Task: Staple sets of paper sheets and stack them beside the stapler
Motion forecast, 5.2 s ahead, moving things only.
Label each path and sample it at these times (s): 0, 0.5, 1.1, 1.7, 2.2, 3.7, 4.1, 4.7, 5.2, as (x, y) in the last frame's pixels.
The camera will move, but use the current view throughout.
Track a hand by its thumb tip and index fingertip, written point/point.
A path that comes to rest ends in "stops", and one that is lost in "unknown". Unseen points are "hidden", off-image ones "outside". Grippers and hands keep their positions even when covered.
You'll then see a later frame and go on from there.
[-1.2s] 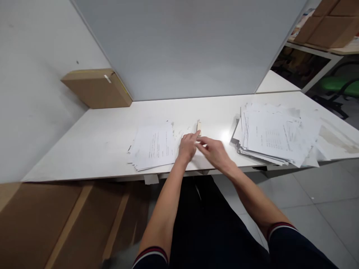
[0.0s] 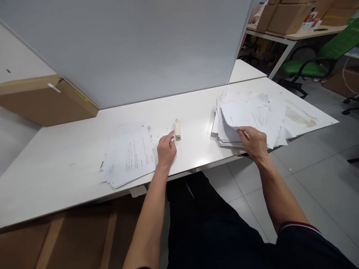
set of sheets with a printed table: (240, 120) (185, 143) (182, 145) (184, 142) (189, 139) (180, 137) (173, 126) (180, 129) (205, 161)
left hand: (171, 142)/(174, 132) (177, 140)/(183, 141) (174, 139)/(176, 137) (166, 135)/(170, 136) (166, 136)/(168, 137) (169, 146)/(169, 140) (156, 140)/(152, 133) (163, 139)/(165, 138) (168, 141)/(171, 133)
right hand: (238, 131)/(234, 130) (188, 165)/(186, 165) (196, 135)/(201, 138) (200, 132)/(202, 139) (208, 128)/(208, 132) (195, 134)/(190, 136) (190, 117)/(189, 119) (194, 129)/(193, 125) (211, 155)/(208, 152)

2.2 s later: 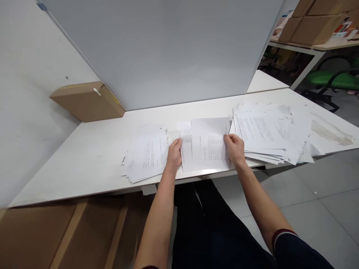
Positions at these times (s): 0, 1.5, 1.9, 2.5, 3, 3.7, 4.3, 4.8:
set of sheets with a printed table: (205, 144) (197, 141) (195, 131) (198, 134) (219, 167) (215, 159) (220, 165) (182, 160)
left hand: (183, 139)/(185, 140) (185, 149)/(185, 143) (174, 142)/(171, 135) (181, 141)/(182, 140) (184, 144)/(187, 137) (185, 148)/(193, 139) (186, 148)/(193, 140) unknown
right hand: (225, 135)/(224, 139) (213, 140)/(207, 141) (210, 124)/(209, 125) (211, 135)/(210, 131) (226, 162)/(222, 159) (222, 157)/(221, 156) (229, 157)/(224, 150) unknown

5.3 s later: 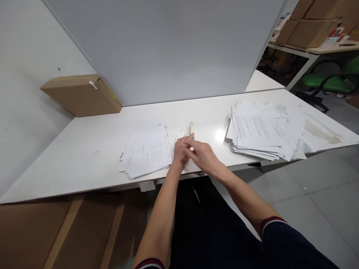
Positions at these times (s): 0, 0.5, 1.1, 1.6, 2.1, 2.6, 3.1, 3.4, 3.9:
set of printed text sheets: (256, 129) (256, 129) (249, 126) (206, 142) (208, 147) (232, 135) (206, 146) (202, 147) (209, 132)
left hand: (190, 143)/(193, 134) (187, 146)/(196, 135) (196, 142)/(199, 141) (194, 139)/(198, 141) (192, 140)/(195, 138) (189, 138)/(192, 137) (188, 137)/(192, 137) (188, 137)/(191, 137) (185, 137)/(190, 133)
right hand: (184, 149)/(182, 148) (248, 146)/(247, 134) (247, 136)/(245, 136) (202, 165)/(202, 166) (228, 144)/(221, 144) (288, 129)/(279, 129) (222, 138)/(221, 139) (217, 138)/(216, 140) (219, 135)/(216, 132)

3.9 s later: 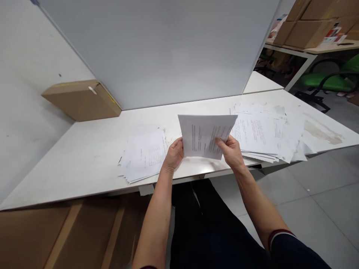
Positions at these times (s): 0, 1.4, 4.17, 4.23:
set of printed text sheets: (205, 136) (203, 143) (149, 155) (149, 155)
left hand: (182, 141)/(187, 137) (164, 138)/(169, 138) (189, 147)/(192, 139) (188, 148)/(192, 139)
right hand: (216, 139)/(213, 135) (215, 141)/(211, 140) (184, 150)/(180, 145) (200, 148)/(197, 144)

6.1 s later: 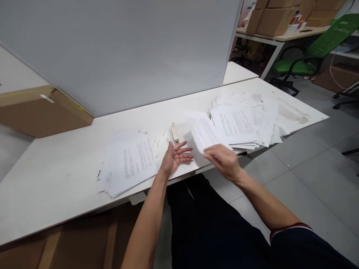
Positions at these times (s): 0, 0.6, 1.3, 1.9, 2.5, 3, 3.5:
set of printed text sheets: (206, 134) (188, 153) (190, 149) (184, 149) (179, 140) (186, 143) (189, 145)
left hand: (176, 141)/(187, 143) (180, 148)/(181, 144) (174, 143)/(182, 143) (175, 146)/(178, 142) (168, 145)/(168, 137) (170, 151)/(161, 138) (168, 146)/(168, 144)
right hand: (206, 155)/(204, 155) (222, 145)/(222, 135) (198, 159)/(193, 160) (202, 144)/(203, 135) (197, 140)/(194, 138) (207, 137)/(200, 140) (205, 144)/(206, 147)

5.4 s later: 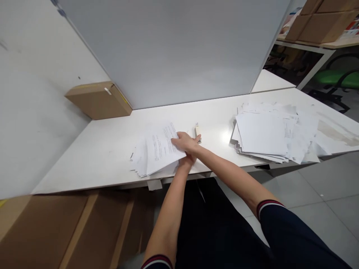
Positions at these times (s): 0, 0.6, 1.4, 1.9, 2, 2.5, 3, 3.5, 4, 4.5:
set of sheets with a blank top page: (261, 133) (261, 133) (260, 128) (243, 132) (232, 135) (233, 142) (230, 140) (231, 139) (267, 122) (290, 127)

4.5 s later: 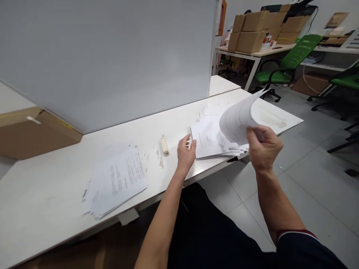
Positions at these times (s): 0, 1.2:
set of sheets with a blank top page: (230, 129) (167, 160)
left hand: (196, 140)/(191, 134) (148, 162)/(153, 163)
right hand: (247, 130)/(247, 127) (185, 151)/(185, 152)

